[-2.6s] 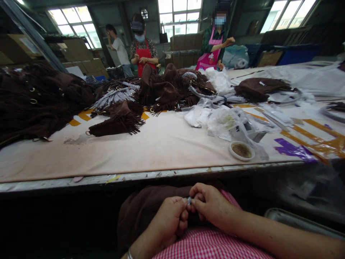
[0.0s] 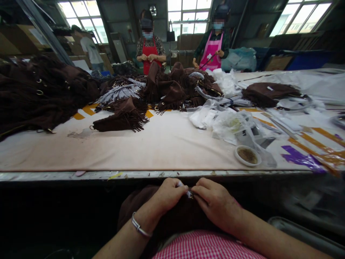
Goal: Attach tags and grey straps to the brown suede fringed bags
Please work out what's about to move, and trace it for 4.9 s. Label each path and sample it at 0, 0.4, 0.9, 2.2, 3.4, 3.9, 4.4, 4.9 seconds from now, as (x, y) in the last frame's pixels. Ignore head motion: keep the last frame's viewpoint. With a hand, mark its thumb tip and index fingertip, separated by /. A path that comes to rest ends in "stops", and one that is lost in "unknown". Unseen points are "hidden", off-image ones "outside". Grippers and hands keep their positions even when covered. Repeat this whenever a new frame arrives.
brown suede fringed bag: (175, 214) (176, 216) (176, 216) (173, 219) (170, 222) (168, 225) (165, 218) (152, 234)
small white tag: (185, 190) (186, 190) (185, 190) (183, 190) (181, 190) (180, 193) (186, 194) (176, 204)
left hand: (189, 188)/(186, 196) (189, 189)/(186, 196) (188, 189)/(186, 196) (186, 195)/(184, 199) (186, 194)/(181, 200) (183, 195)/(183, 202) (136, 199)/(131, 196) (104, 238)/(118, 230)
right hand: (196, 194)/(191, 197) (195, 192)/(192, 197) (195, 193)/(191, 195) (193, 196)/(192, 204) (186, 199)/(187, 206) (189, 199)/(187, 205) (201, 193)/(201, 202) (196, 211)/(185, 210)

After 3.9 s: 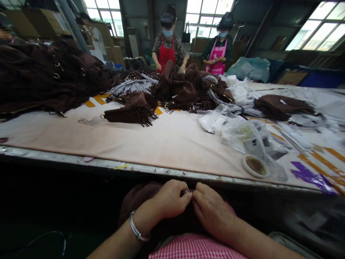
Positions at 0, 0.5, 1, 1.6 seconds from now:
brown suede fringed bag: (174, 222) (170, 214) (159, 227) (186, 189)
small white tag: (187, 192) (192, 194) (183, 202) (216, 165)
left hand: (193, 194)/(191, 201) (142, 192)/(136, 188) (113, 224)/(124, 219) (147, 162)/(152, 161)
right hand: (196, 199)/(194, 205) (209, 196)/(207, 205) (206, 212)/(192, 209) (221, 178)/(211, 167)

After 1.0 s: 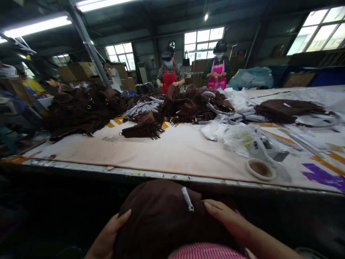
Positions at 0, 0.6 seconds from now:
brown suede fringed bag: (167, 216) (187, 185)
small white tag: (187, 198) (212, 164)
left hand: (133, 210)/(140, 211) (156, 163)/(160, 163)
right hand: (204, 201)/(195, 204) (214, 173)/(209, 167)

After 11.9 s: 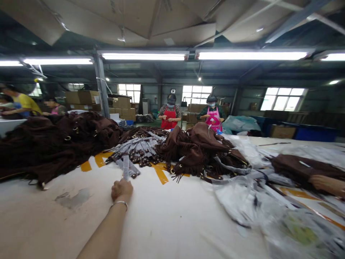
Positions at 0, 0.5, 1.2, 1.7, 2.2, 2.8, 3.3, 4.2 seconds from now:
grey strap with brown ends: (126, 170) (126, 198) hidden hidden hidden hidden hidden hidden
left hand: (130, 181)/(125, 183) (117, 210)/(119, 222) unknown

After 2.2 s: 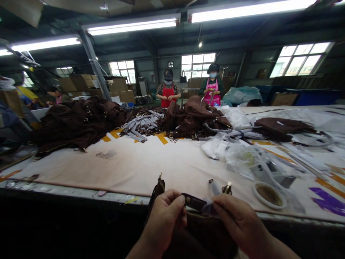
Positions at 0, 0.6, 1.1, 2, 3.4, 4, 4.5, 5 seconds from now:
brown suede fringed bag: (197, 234) (197, 234) (176, 230) (203, 240) (202, 240) (200, 245) (196, 249) (198, 248)
grey strap with brown ends: (211, 207) (213, 200) (211, 199) (208, 197) (207, 199) (210, 221) (211, 228) (211, 225)
left hand: (186, 195)/(183, 204) (191, 206)/(191, 216) (170, 182)/(173, 185) (199, 221)/(200, 207) (191, 215)/(192, 199) (197, 230)/(198, 207) (197, 228)/(197, 219) (205, 250)/(203, 234)
right hand: (216, 206)/(210, 205) (198, 220)/(197, 227) unknown

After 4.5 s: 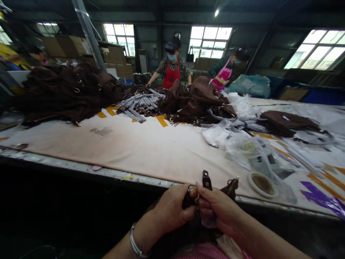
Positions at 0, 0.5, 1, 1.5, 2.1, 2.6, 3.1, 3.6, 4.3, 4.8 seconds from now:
left hand: (193, 209)/(194, 202) (197, 228)/(197, 215) (194, 221)/(194, 210) (196, 229)/(196, 214) (195, 222)/(197, 208) (193, 218)/(198, 204) (197, 214)/(201, 194) (197, 204)/(200, 193) (195, 202)/(199, 198) (187, 191)/(188, 188)
right hand: (195, 184)/(195, 198) (196, 205)/(208, 220) (199, 197)/(197, 207) (195, 204)/(203, 216) (195, 199)/(200, 207) (196, 196)/(200, 204) (199, 194)/(201, 201) (210, 185)/(205, 199) (201, 188)/(200, 203) (209, 198)/(198, 192)

